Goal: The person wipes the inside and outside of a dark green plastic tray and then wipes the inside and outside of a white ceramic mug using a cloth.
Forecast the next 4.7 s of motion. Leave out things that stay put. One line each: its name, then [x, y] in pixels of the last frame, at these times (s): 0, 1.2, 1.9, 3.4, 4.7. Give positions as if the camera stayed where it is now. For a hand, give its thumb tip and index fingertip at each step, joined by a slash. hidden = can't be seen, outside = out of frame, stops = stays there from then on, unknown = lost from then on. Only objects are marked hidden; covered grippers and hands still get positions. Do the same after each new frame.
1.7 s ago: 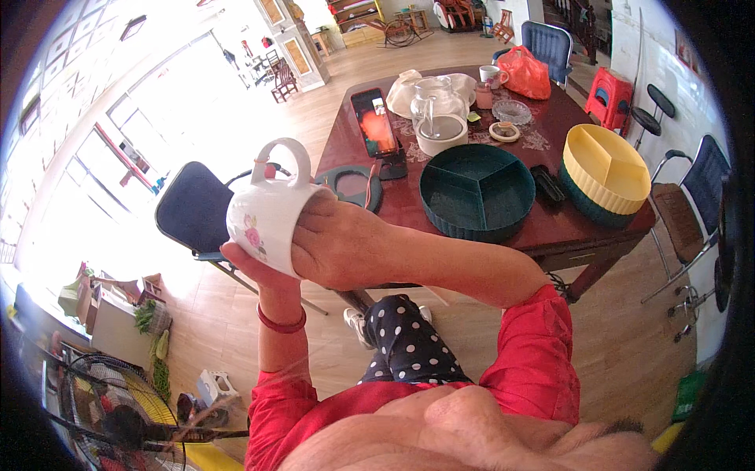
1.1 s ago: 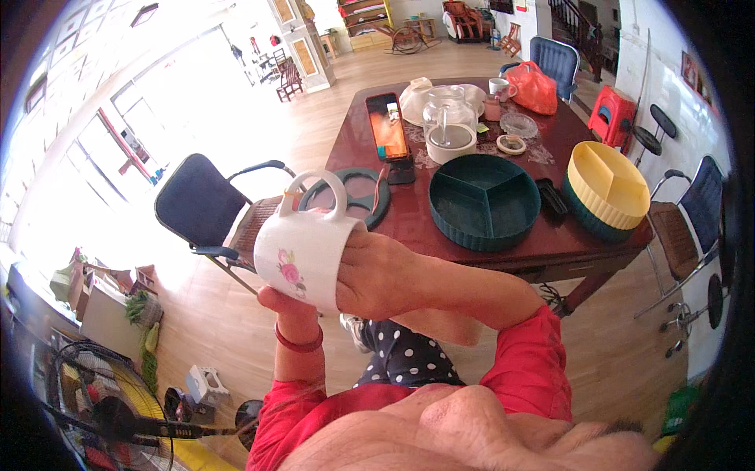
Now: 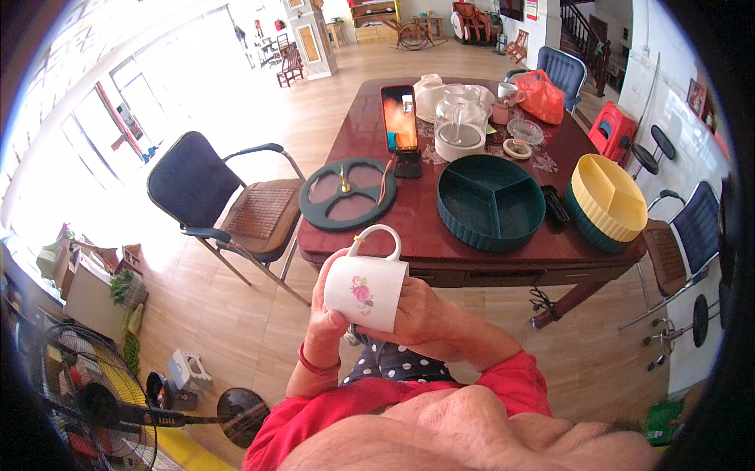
white ceramic mug with pink flowers: [366, 290] [373, 291] [362, 299] [371, 307] [380, 306]
beige cloth: [436, 350] [430, 356] [409, 364] [388, 365] [407, 360]
left hand: [336, 315]/[347, 248] [349, 311]/[357, 254] [336, 312]/[353, 259] [357, 335]/[360, 272] [370, 324]/[370, 277]

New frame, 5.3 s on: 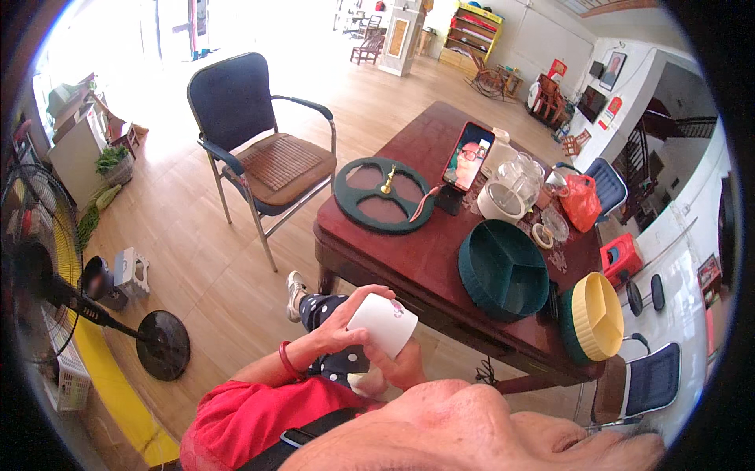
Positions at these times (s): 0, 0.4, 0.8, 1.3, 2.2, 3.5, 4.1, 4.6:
white ceramic mug with pink flowers: [382, 325] [368, 324] [367, 324] [358, 320] [362, 298] [379, 279] [381, 245] [393, 240]
beige cloth: [369, 383] [361, 380] [357, 381] [352, 379] [379, 372] [384, 343] [393, 353] [444, 362]
left hand: [370, 336]/[386, 290] [356, 329]/[374, 290] [353, 322]/[369, 289] [342, 309]/[358, 289] [339, 301]/[357, 261] [345, 252]/[369, 227] [323, 234]/[366, 197] [321, 218]/[374, 188]
right hand: [367, 347]/[367, 328] [353, 346]/[355, 328] [352, 347]/[356, 327] [342, 343]/[346, 322] [358, 313]/[348, 295] [351, 304]/[341, 271] [358, 281]/[356, 254] [379, 283]/[379, 252]

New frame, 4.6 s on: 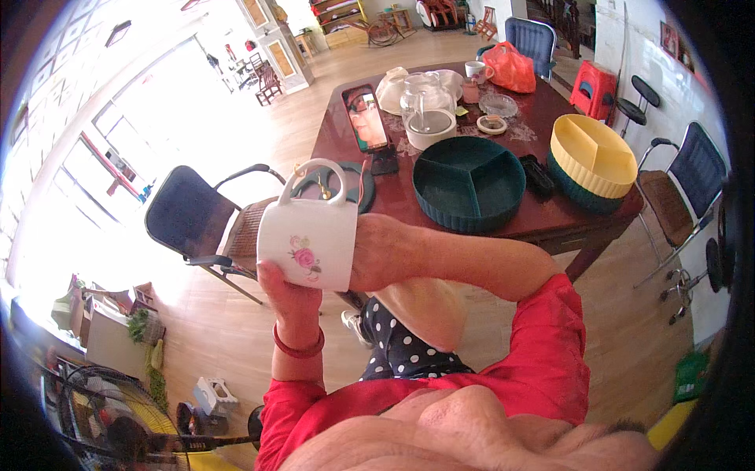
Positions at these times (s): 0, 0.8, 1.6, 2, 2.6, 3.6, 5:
white ceramic mug with pink flowers: [308, 241] [314, 277] [389, 277] [412, 276] [416, 259] [348, 291] [346, 295]
beige cloth: [425, 310] [431, 343] [456, 347] [438, 338] [445, 334] [391, 353] [409, 334]
left hand: [243, 265]/[279, 213] [251, 310]/[282, 239] [378, 193]/[403, 197] [415, 192]/[435, 200] [374, 230]/[405, 214] [317, 317]/[336, 245] [309, 306]/[324, 259]
right hand: [319, 280]/[294, 259] [335, 315]/[312, 294] [391, 321]/[380, 302] [415, 316]/[406, 301] [411, 295]/[404, 275] [344, 332]/[330, 298] [347, 330]/[327, 311]

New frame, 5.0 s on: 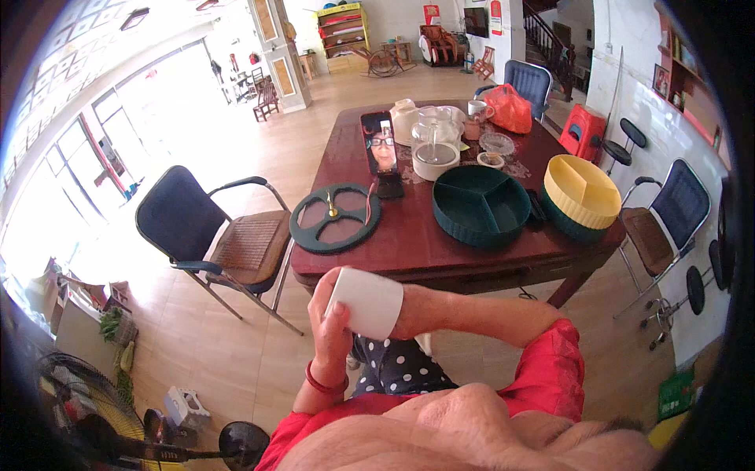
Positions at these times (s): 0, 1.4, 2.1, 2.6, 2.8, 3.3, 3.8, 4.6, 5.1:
white ceramic mug with pink flowers: [366, 303] [344, 221] [331, 210] [336, 206] [321, 221] [309, 230] [316, 244] [323, 227] [322, 253]
beige cloth: [423, 343] [406, 313] [436, 296] [408, 317] [415, 318] [431, 321] [439, 311] [426, 304] [408, 311]
left hand: [336, 308]/[343, 267] [274, 200]/[318, 168] [286, 216]/[304, 181] [289, 218]/[303, 175] [267, 231]/[292, 173] [243, 243]/[290, 195] [275, 268]/[292, 183] [281, 241]/[303, 178] [277, 257]/[310, 210]
right hand: [363, 337]/[344, 318] [340, 266]/[311, 238] [332, 259]/[317, 214] [333, 264]/[312, 223] [314, 282]/[307, 227] [308, 283]/[299, 242] [336, 289]/[327, 269] [339, 267]/[323, 252] [321, 289]/[304, 269]

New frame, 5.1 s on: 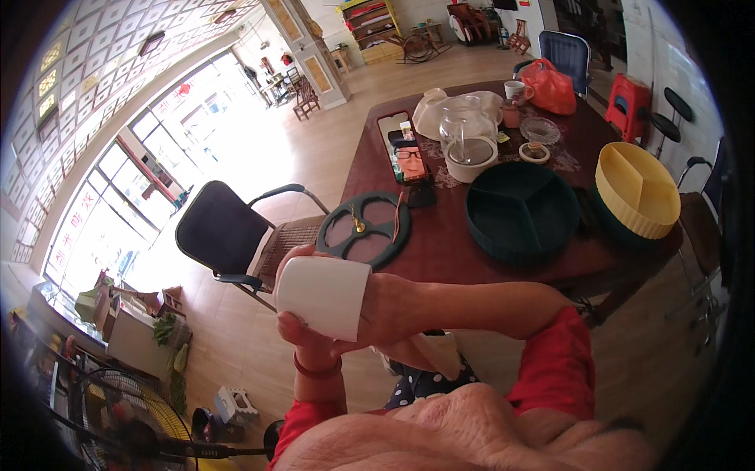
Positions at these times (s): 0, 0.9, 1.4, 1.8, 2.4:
white ceramic mug with pink flowers: [323, 297] [330, 334] [324, 352] [327, 345] [362, 358]
beige cloth: [422, 353] [421, 383] [387, 413] [390, 400] hidden
left hand: [265, 313]/[306, 252] [293, 331]/[320, 303] [287, 352]/[315, 319] [292, 352]/[318, 317] [329, 373]/[351, 321]
right hand: [330, 328]/[307, 311] [335, 372]/[319, 342] [312, 388]/[311, 359] [328, 373]/[316, 357] [354, 390]/[349, 366]

